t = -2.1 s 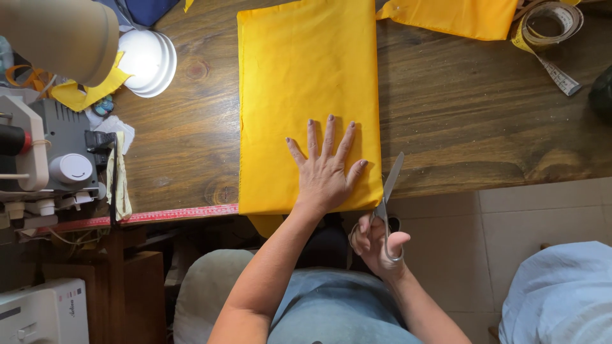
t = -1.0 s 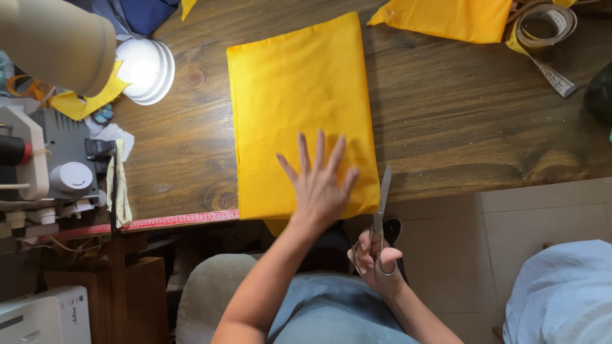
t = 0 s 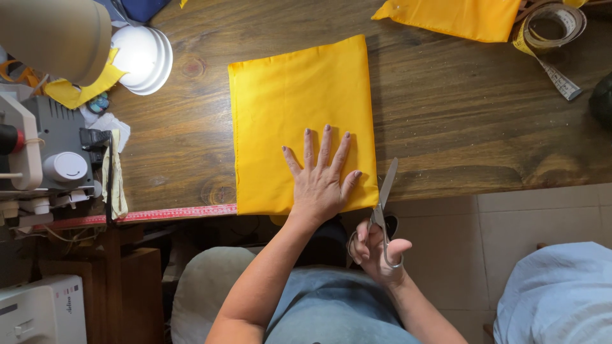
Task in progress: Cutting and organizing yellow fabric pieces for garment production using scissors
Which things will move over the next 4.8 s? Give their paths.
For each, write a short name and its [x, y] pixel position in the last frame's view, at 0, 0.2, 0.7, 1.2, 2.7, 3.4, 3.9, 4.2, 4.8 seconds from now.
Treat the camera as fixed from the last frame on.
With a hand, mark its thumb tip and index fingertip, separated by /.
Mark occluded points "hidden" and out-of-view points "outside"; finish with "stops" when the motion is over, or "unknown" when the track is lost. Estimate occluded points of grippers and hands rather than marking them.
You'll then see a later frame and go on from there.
rectangular yellow fabric piece: [304, 131] [304, 131] [305, 135] [306, 140] [307, 152] [309, 157] [309, 163] [309, 167] [311, 171]
left hand: [361, 174]/[348, 136] [361, 174]/[348, 136] [361, 181]/[350, 143] [355, 160]/[348, 128] [364, 181]/[357, 144] [359, 154]/[352, 131] [363, 166]/[361, 133] [364, 178]/[363, 145] [367, 189]/[366, 154]
right hand: [409, 247]/[363, 241] [395, 247]/[367, 243] [408, 234]/[365, 233] [388, 256]/[365, 252] [406, 248]/[370, 245] [393, 247]/[368, 245] [396, 238]/[370, 239] [409, 236]/[369, 235] [416, 237]/[369, 234]

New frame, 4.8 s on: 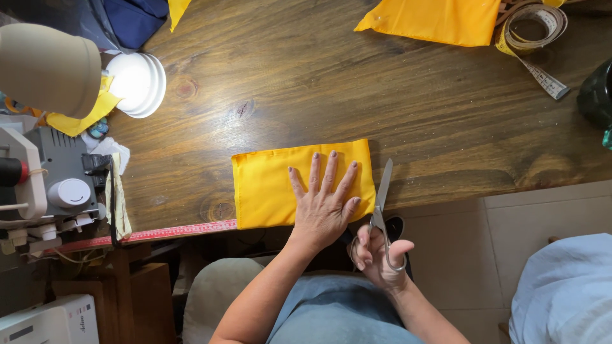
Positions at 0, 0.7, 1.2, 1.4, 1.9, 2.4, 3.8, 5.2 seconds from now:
metal scissors: [377, 214] [376, 207] [375, 199] [371, 197] [375, 186] [418, 102] [411, 125] [411, 125]
rectangular yellow fabric piece: [303, 185] [302, 189] [300, 191] [299, 192] [296, 192] [291, 193] [214, 174] [308, 144]
left hand: [359, 200]/[356, 165] [359, 211]/[357, 177] [359, 211]/[356, 177] [359, 210]/[356, 177] [354, 212]/[354, 177] [352, 214]/[351, 180] [99, 233]/[111, 236] [203, 170]/[188, 183]
right hand: [410, 247]/[365, 245] [405, 234]/[362, 233] [406, 216]/[365, 225] [392, 211]/[365, 219] [392, 190]/[373, 199] [438, 133]/[438, 113] outside unknown

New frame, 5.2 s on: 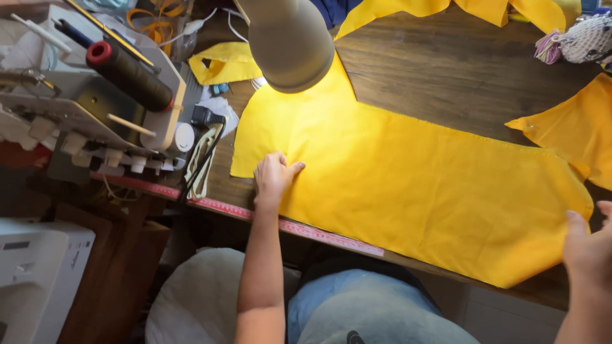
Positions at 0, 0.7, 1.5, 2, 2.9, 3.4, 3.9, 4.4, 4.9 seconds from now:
rectangular yellow fabric piece: [421, 189] [380, 183] [394, 188] [400, 187] [398, 186] [406, 190] [423, 195] [449, 193] [442, 197]
irregular yellow fabric piece: [273, 124] [272, 102] [273, 116] [278, 110] [287, 106] [263, 124] [292, 136] stops
left hand: [302, 165]/[283, 170] [252, 152]/[242, 151] [274, 160]/[251, 170] [274, 171]/[261, 167] [274, 171]/[247, 179] [273, 174]/[255, 182] [296, 181]/[296, 143] [382, 229]/[408, 170] [343, 189]/[344, 169]

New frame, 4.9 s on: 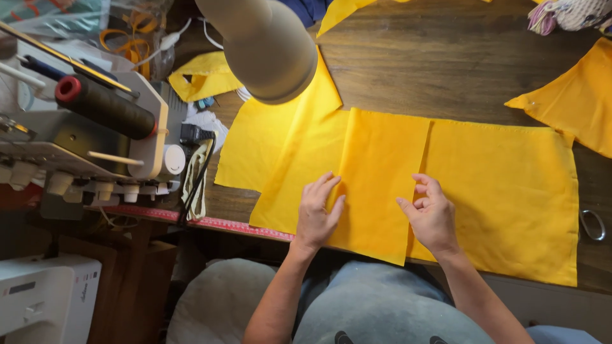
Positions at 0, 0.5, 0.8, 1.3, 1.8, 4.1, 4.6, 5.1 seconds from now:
rectangular yellow fabric piece: [445, 195] [444, 187] [447, 187] [449, 185] [442, 188] hidden hidden [438, 181]
irregular yellow fabric piece: [282, 153] [282, 153] [282, 153] [282, 153] [282, 153] hidden hidden [139, 27]
left hand: [342, 198]/[341, 177] [345, 200]/[337, 189] [346, 208]/[343, 195] [345, 225]/[343, 199] [370, 173]/[367, 152] unknown
right hand: [401, 201]/[416, 176] [413, 192]/[423, 181] [417, 190]/[427, 179] stops

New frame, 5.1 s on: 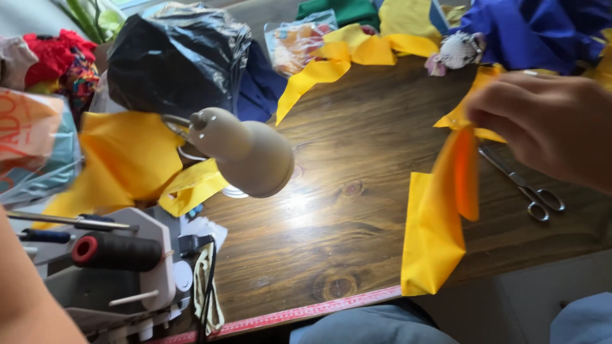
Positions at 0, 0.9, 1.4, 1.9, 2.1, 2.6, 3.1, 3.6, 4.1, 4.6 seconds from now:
rectangular yellow fabric piece: [440, 215] [472, 174] [412, 90] [382, 145] [371, 166] [376, 188] [376, 189] [376, 180] [377, 179] [381, 177]
left hand: [302, 255]/[160, 152] [584, 103]/[527, 83] [315, 37]/[328, 36] [346, 230]/[352, 223] [343, 258]/[346, 252] [321, 255]/[317, 253] [320, 217]/[314, 220] [317, 189]/[314, 190] [328, 201]/[304, 183] [344, 248]/[322, 229]
right hand: [469, 122]/[470, 115] [579, 167]/[580, 151] [528, 0]/outside [464, 183]/[460, 170] [450, 221]/[457, 200] [459, 218]/[462, 214] [437, 189]/[439, 188] [432, 159]/[435, 156] [432, 162]/[441, 155] [437, 171]/[447, 160]

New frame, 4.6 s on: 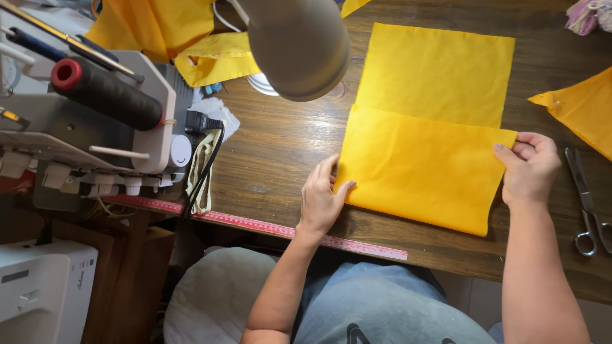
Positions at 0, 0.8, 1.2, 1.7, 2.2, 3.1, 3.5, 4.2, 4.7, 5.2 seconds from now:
metal scissors: [586, 201] [586, 201] [586, 201] [586, 201] [586, 210] [483, 315] [471, 292] [469, 288] [478, 274] [480, 274]
rectangular yellow fabric piece: [430, 126] [433, 127] [430, 125] [429, 123] [430, 125] [427, 139] stops
left hand: [353, 183]/[338, 155] [374, 186]/[362, 164] [405, 193]/[393, 145] [408, 196]/[393, 144] [480, 224]/[490, 181] [466, 282]/[481, 225] [459, 282]/[478, 224] [454, 278]/[477, 222] [456, 226]/[450, 175] [417, 184]/[376, 139]
right hand: [497, 145]/[518, 138] [498, 139]/[518, 133] [474, 154]/[501, 139] [447, 212]/[492, 181] [575, 244]/[595, 228] outside/[460, 324] [461, 307]/[452, 299] [457, 309]/[454, 305] [467, 297]/[462, 291] [469, 297]/[463, 292]

